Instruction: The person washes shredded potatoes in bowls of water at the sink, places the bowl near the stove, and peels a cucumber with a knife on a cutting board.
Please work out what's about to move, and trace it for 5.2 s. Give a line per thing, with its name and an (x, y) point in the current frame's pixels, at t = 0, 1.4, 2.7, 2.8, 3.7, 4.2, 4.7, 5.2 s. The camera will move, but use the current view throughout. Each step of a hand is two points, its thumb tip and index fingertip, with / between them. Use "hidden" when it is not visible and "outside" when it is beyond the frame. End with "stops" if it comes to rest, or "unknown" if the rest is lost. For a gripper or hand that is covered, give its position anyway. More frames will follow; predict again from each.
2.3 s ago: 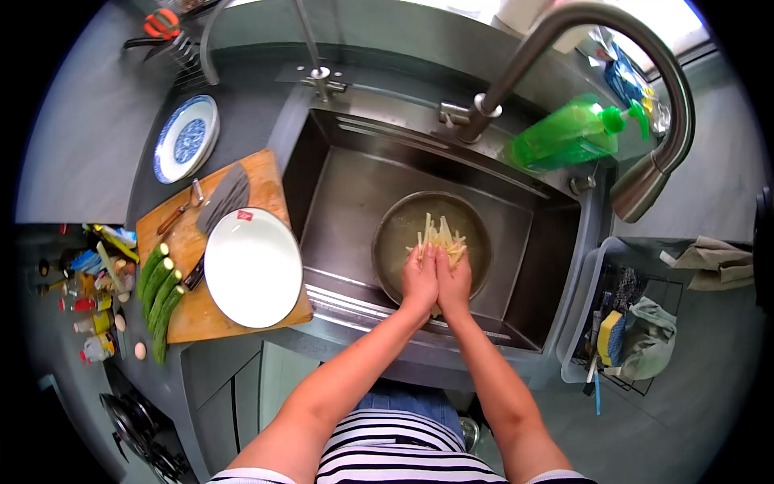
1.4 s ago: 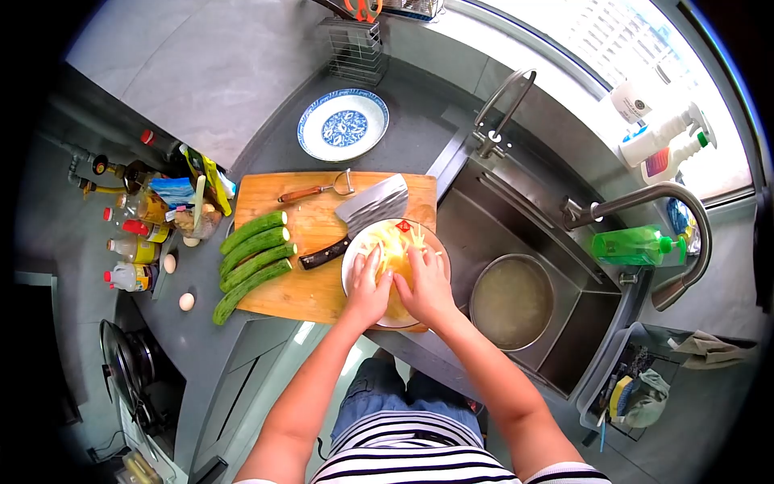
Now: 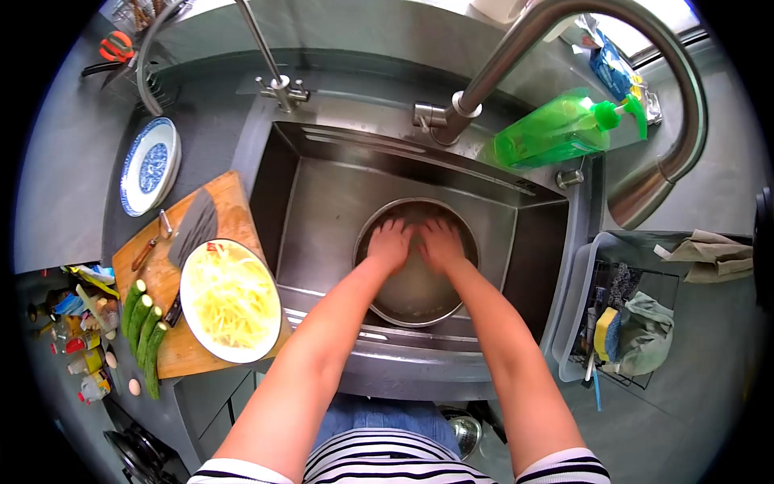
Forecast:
small handful of potato strips: hidden (418, 231) (415, 269) (398, 269) (195, 305) hidden hidden hidden
left hand: (405, 247)/(409, 225) (409, 232)/(409, 228) (399, 281)/(398, 282) (381, 283)/(381, 282) (201, 321)/(184, 287) (277, 324)/(284, 309) (400, 252)/(403, 242) (399, 292)/(399, 283)
right hand: (421, 246)/(422, 228) (427, 228)/(422, 224) (412, 280)/(408, 280) (395, 283)/(392, 283) (202, 328)/(180, 289) (314, 298)/(308, 278) (433, 261)/(430, 244) (416, 306)/(415, 302)

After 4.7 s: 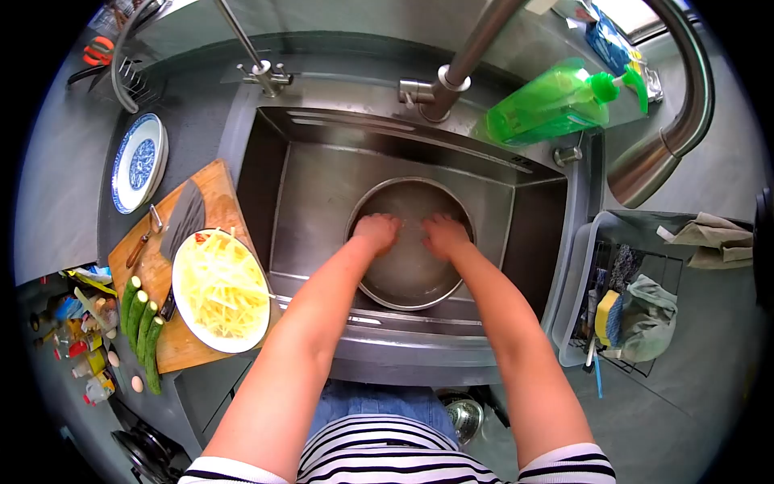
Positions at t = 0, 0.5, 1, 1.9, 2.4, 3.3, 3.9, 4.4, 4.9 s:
left hand: (393, 234)/(396, 223) (394, 274)/(394, 265) (384, 279)/(387, 273) (390, 279)/(390, 276) (396, 243)/(396, 239) (387, 277)/(384, 278) (369, 256)/(362, 254) (366, 259)/(355, 254) (387, 242)/(375, 238)
right hand: (428, 242)/(425, 225) (412, 289)/(411, 285) (414, 281)/(407, 279) (398, 282)/(393, 275) (430, 240)/(424, 235) (407, 284)/(412, 283) (400, 199)/(388, 196) (397, 191)/(386, 189) (397, 186)/(390, 189)

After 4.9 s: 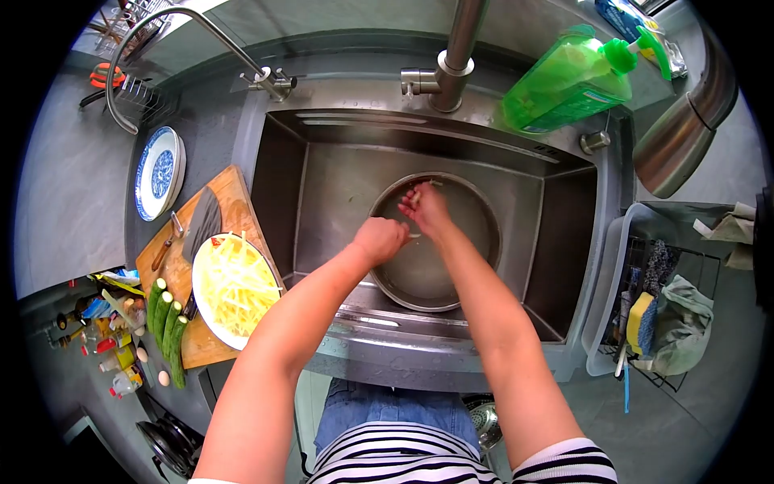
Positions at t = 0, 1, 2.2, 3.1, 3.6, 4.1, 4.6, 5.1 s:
few potato strips: (420, 194) (439, 250) (278, 278) hidden hidden hidden hidden hidden
left hand: (407, 240)/(394, 237) (404, 257)/(408, 254) (245, 300)/(259, 303) (218, 310)/(211, 284) (411, 234)/(389, 217) (406, 194)/(418, 196) (404, 192)/(415, 192) (397, 216)/(403, 218)
right hand: (416, 182)/(410, 185) (443, 262)/(438, 259) (281, 308)/(290, 308) (244, 306)/(234, 295) (461, 237)/(463, 237) (447, 193)/(438, 189) (425, 189)/(423, 186) (429, 233)/(429, 230)

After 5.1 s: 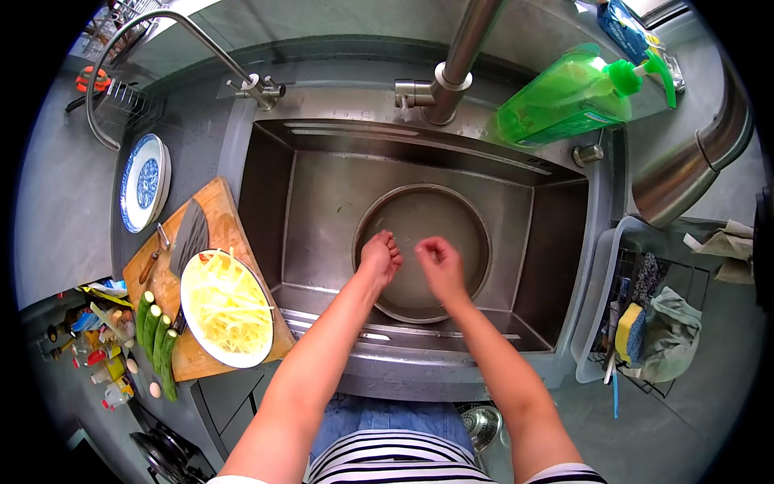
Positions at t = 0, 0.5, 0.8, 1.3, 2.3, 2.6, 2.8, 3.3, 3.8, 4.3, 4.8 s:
small clump of potato strips: hidden (335, 251) (330, 260) (343, 265) (370, 273) (361, 266) (357, 266) (340, 267) hidden hidden hidden
left hand: (386, 228)/(393, 230) (326, 239)/(337, 235) (319, 245)/(329, 240) (387, 249)/(404, 256) (358, 247)/(371, 249) (356, 245)/(363, 260) (348, 242)/(352, 262) (329, 246)/(335, 267) (338, 247)/(344, 261) (330, 249)/(334, 270) (361, 247)/(370, 255)
right hand: (420, 247)/(419, 243) (403, 215)/(398, 218) (369, 234)/(365, 232) (412, 261)/(405, 250) (379, 286)/(378, 277) (439, 248)/(442, 233) (426, 262)/(433, 253) (364, 266)/(368, 262) (386, 252)/(381, 247) (419, 199)/(415, 196) (363, 283)/(355, 276)

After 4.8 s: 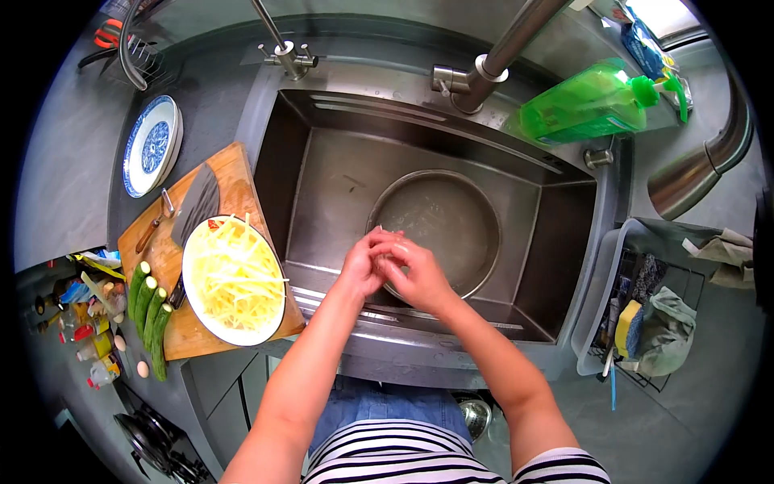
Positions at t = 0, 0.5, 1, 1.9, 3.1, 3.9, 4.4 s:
small clump of potato strips: hidden hidden (370, 256) hidden (368, 275) (381, 259) (370, 272)
left hand: (378, 226)/(388, 234) (356, 225)/(354, 248) (359, 225)/(371, 229) (334, 228)/(338, 248) (352, 232)/(354, 253) (370, 229)/(385, 229) (351, 225)/(353, 248)
right hand: (385, 260)/(377, 251) (443, 207)/(434, 205) (376, 239)/(370, 224) (383, 240)/(381, 240) (443, 218)/(446, 213) (386, 252)/(374, 225) (459, 216)/(454, 213)

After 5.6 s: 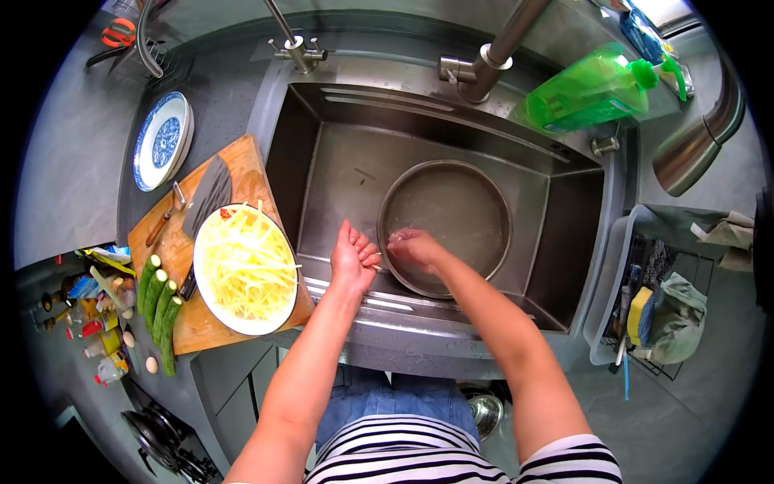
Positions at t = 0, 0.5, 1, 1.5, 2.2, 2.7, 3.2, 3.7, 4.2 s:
stainless steel bowl: (445, 229) (445, 229) (445, 229) (446, 227) (409, 192) (445, 203) (467, 219) (467, 230) (474, 262)
small clump of potato strips: (371, 261) (378, 262) (396, 250) (394, 269) (375, 291) (371, 294) (380, 291) hidden hidden
left hand: (346, 220)/(351, 242) (352, 219)/(358, 241) (381, 219)/(395, 228) (376, 230)/(373, 252) (353, 245)/(354, 259) (341, 235)/(344, 258) (356, 228)/(358, 251) (363, 232)/(370, 251) (470, 252)/(471, 276)
right hand: (392, 243)/(389, 242) (400, 277)/(399, 269) (430, 236)/(416, 221) (481, 267)/(485, 278) (447, 193)/(459, 212) (476, 185)/(476, 185) (535, 216)/(542, 217) (530, 237)/(537, 238) (588, 242)/(490, 214)

